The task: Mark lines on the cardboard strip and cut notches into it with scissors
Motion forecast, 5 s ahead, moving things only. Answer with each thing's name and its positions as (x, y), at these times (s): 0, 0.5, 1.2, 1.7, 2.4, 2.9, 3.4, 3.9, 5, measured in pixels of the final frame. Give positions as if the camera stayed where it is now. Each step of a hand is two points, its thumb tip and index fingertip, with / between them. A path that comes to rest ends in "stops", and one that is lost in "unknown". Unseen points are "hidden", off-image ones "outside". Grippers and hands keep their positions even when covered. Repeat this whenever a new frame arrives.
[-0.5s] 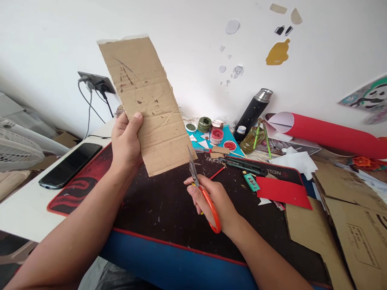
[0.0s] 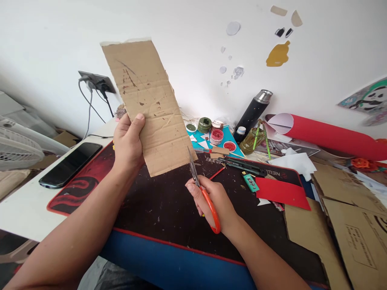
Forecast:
brown cardboard strip: (151, 106) (154, 109) (155, 110) (151, 103) (151, 105) (152, 107) (158, 111) (161, 111) (167, 116)
left hand: (144, 112)/(144, 111) (149, 114)/(147, 114) (151, 115)/(149, 114) (149, 113)/(146, 112) (150, 114)/(147, 112) (149, 117)/(149, 112) (150, 115)/(151, 111) (167, 126)/(161, 119) (173, 131)/(167, 122)
right hand: (187, 182)/(188, 193) (189, 181)/(192, 194) (190, 182)/(194, 196) (182, 190)/(187, 189) (187, 185)/(193, 195) (189, 184)/(203, 198) (191, 183)/(202, 196) (187, 183)/(191, 189) (192, 179)/(202, 194)

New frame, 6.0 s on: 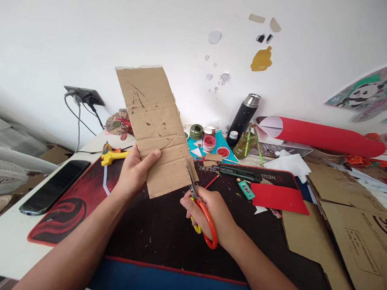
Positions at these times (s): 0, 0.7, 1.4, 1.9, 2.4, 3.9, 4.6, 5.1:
brown cardboard strip: (155, 130) (157, 134) (157, 134) (158, 136) (159, 137) (161, 141) (164, 142) (165, 143)
left hand: (162, 148)/(156, 138) (164, 148)/(157, 139) (163, 148)/(158, 141) (164, 150)/(159, 142) (165, 150)/(159, 143) (166, 154)/(160, 147) (170, 154)/(162, 149) (170, 153)/(163, 149)
right hand: (179, 198)/(185, 205) (186, 192)/(197, 208) (185, 194)/(195, 207) (181, 198)/(186, 205) (186, 192)/(192, 208) (183, 198)/(188, 204) (188, 196)/(192, 209) (189, 195)/(195, 207)

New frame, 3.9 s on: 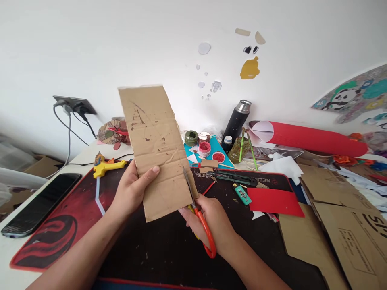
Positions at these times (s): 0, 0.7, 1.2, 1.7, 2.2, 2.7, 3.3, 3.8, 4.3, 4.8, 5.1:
brown cardboard strip: (155, 151) (158, 152) (160, 153) (159, 153) (160, 154) (162, 155) (161, 155) (160, 154) (162, 155) (149, 150) (124, 138)
scissors with orange and yellow handles: (197, 212) (197, 210) (197, 208) (196, 209) (196, 210) (198, 210) (197, 210) (196, 209) (195, 206) (193, 208) (193, 205)
left hand: (161, 164)/(155, 157) (164, 164)/(156, 158) (164, 163)/(158, 158) (164, 162)/(158, 158) (165, 164)/(159, 157) (167, 166)/(160, 160) (165, 166)/(159, 160) (166, 164)/(158, 159) (165, 164)/(159, 159) (153, 157)/(146, 154) (131, 149)/(124, 146)
right hand: (180, 208)/(185, 214) (185, 206)/(189, 218) (186, 204)/(192, 217) (186, 203)/(190, 215) (183, 208)/(186, 213) (185, 205)/(190, 214) (183, 206)/(193, 215) (182, 203)/(190, 214) (178, 205)/(187, 212) (177, 205)/(182, 211) (179, 204)/(182, 210)

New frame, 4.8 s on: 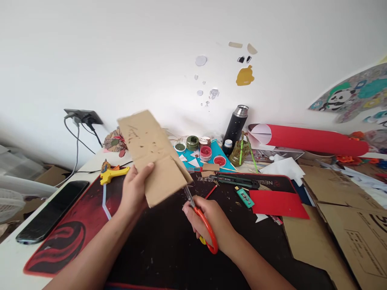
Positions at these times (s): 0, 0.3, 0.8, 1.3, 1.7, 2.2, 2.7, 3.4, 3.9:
brown cardboard strip: (152, 156) (130, 146) (165, 162) (170, 166) (175, 174) (154, 157) (142, 146) (152, 151) (149, 149)
scissors with orange and yellow handles: (197, 212) (196, 209) (212, 193) (208, 200) (211, 197) (211, 195) (198, 209) (194, 213) (195, 211)
left hand: (156, 163)/(150, 161) (136, 156)/(130, 154) (165, 168)/(160, 163) (170, 171)/(166, 166) (171, 176)/(172, 171) (153, 162)/(148, 160) (153, 161)/(145, 154) (156, 165)/(150, 156) (153, 163)/(145, 155)
right hand: (181, 210)/(186, 215) (182, 208)/(185, 214) (202, 184)/(197, 193) (190, 194)/(196, 199) (193, 192)/(198, 196) (198, 187)/(197, 193) (184, 208)/(185, 214) (183, 214)/(181, 219) (185, 213)/(181, 218)

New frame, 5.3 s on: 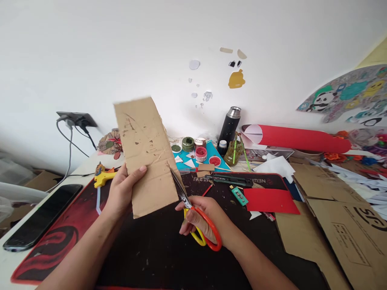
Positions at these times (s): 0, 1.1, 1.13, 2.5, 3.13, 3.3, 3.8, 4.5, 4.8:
brown cardboard strip: (146, 155) (142, 150) (141, 148) (157, 162) (150, 157) (147, 154) (155, 161) (161, 164) (164, 165)
left hand: (149, 164)/(144, 159) (149, 166)/(141, 157) (149, 165)/(141, 157) (160, 170)/(155, 166) (156, 167)/(150, 159) (154, 167)/(148, 157) (158, 168)/(154, 162) (166, 172)/(158, 168) (168, 174)/(161, 169)
right hand: (184, 209)/(175, 210) (183, 208)/(175, 210) (183, 208)/(175, 211) (188, 199)/(185, 208) (184, 199)/(180, 210) (183, 199)/(180, 211) (184, 199)/(182, 211) (180, 209)/(179, 211) (175, 218)/(178, 213)

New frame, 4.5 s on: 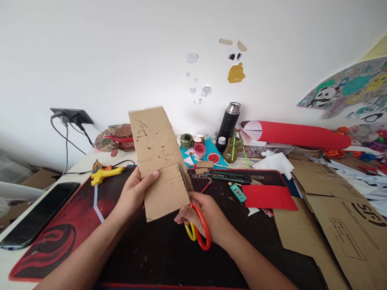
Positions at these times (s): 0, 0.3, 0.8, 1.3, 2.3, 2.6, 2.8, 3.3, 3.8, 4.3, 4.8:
brown cardboard strip: (158, 161) (161, 163) (163, 166) (161, 165) (159, 162) (159, 163) (158, 162) (159, 160) (160, 161) (156, 171) (158, 172)
left hand: (162, 169)/(155, 165) (164, 172)/(158, 167) (165, 172)/(158, 168) (166, 171)/(158, 168) (166, 175)/(159, 168) (165, 174)/(159, 169) (165, 174)/(159, 168) (166, 174)/(159, 168) (155, 165)/(156, 163) (153, 162)/(152, 163) unknown
right hand: (176, 207)/(176, 208) (172, 216)/(175, 210) (171, 213)/(179, 213) (178, 200)/(186, 210) (182, 194)/(191, 214) (183, 195)/(191, 216) (183, 195)/(190, 216) (182, 196)/(189, 217) (180, 197)/(187, 217) (180, 200)/(180, 217) (181, 196)/(179, 212)

